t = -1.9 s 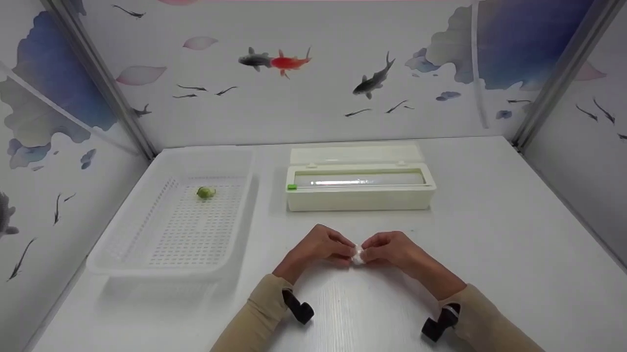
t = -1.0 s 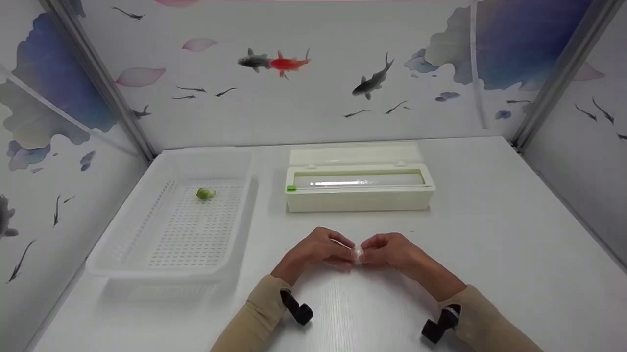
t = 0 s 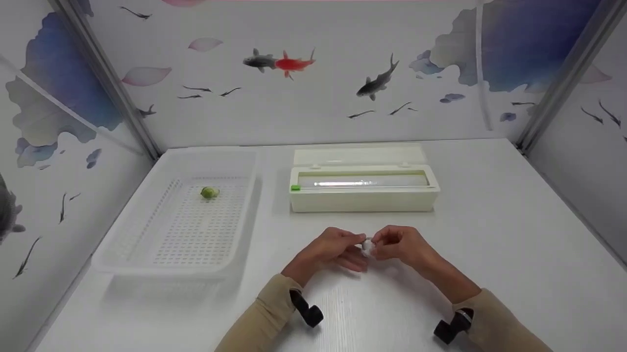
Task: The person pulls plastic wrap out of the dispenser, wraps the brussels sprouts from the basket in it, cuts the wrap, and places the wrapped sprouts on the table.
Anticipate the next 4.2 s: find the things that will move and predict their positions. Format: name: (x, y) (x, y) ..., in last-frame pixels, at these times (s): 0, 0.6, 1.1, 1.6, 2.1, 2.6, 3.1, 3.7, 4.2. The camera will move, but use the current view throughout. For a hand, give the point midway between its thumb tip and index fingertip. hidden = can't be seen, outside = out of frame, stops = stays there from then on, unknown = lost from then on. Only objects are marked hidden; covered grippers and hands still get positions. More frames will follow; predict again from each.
brussels sprout in plastic wrap: (368, 246) (396, 231) (418, 229) (443, 228) (467, 240) stops
left hand: (371, 241) (397, 230) (421, 229) (441, 229) (466, 237) (461, 238) (443, 236) (363, 186) (322, 165)
right hand: (376, 249) (404, 230) (423, 226) (448, 226) (470, 235) (473, 236) (477, 229) (464, 200) (437, 170)

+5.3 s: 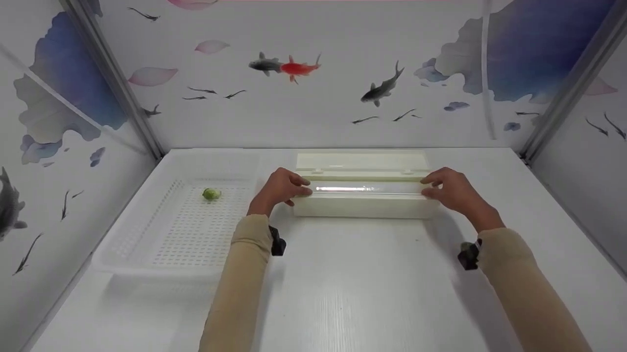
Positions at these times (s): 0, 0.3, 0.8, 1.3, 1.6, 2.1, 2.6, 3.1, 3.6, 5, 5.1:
clear plastic wrap sheet: (366, 190) (366, 189) (367, 188) (367, 182) (367, 179) (367, 178) (367, 175) (369, 169) (369, 161) (374, 147) (373, 151)
left hand: (315, 190) (315, 193) (313, 186) (313, 173) (313, 170) (311, 159) (310, 147) (308, 134) (309, 122) (303, 105) (304, 112)
right hand: (426, 189) (426, 192) (429, 187) (430, 177) (432, 172) (437, 163) (441, 152) (446, 140) (451, 123) (473, 98) (475, 105)

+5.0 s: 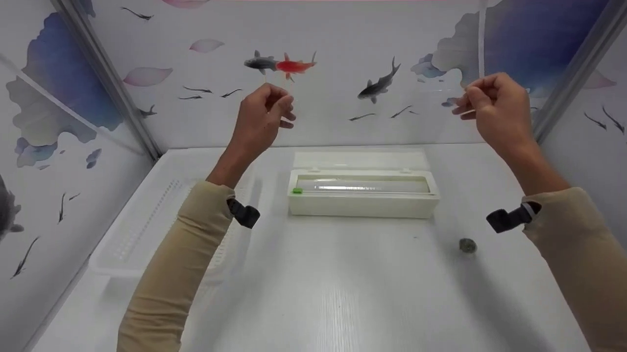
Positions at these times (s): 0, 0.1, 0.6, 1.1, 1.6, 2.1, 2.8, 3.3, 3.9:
clear plastic wrap sheet: (370, 144) (370, 148) (372, 165) (374, 194) (369, 212) (370, 232) (377, 243) (378, 244) (372, 244)
left hand: (298, 102) (299, 109) (300, 151) (297, 193) (295, 226) (303, 253) (330, 266) (355, 250) (323, 275)
right hand: (469, 93) (471, 100) (474, 152) (475, 198) (469, 236) (458, 253) (435, 288) stops

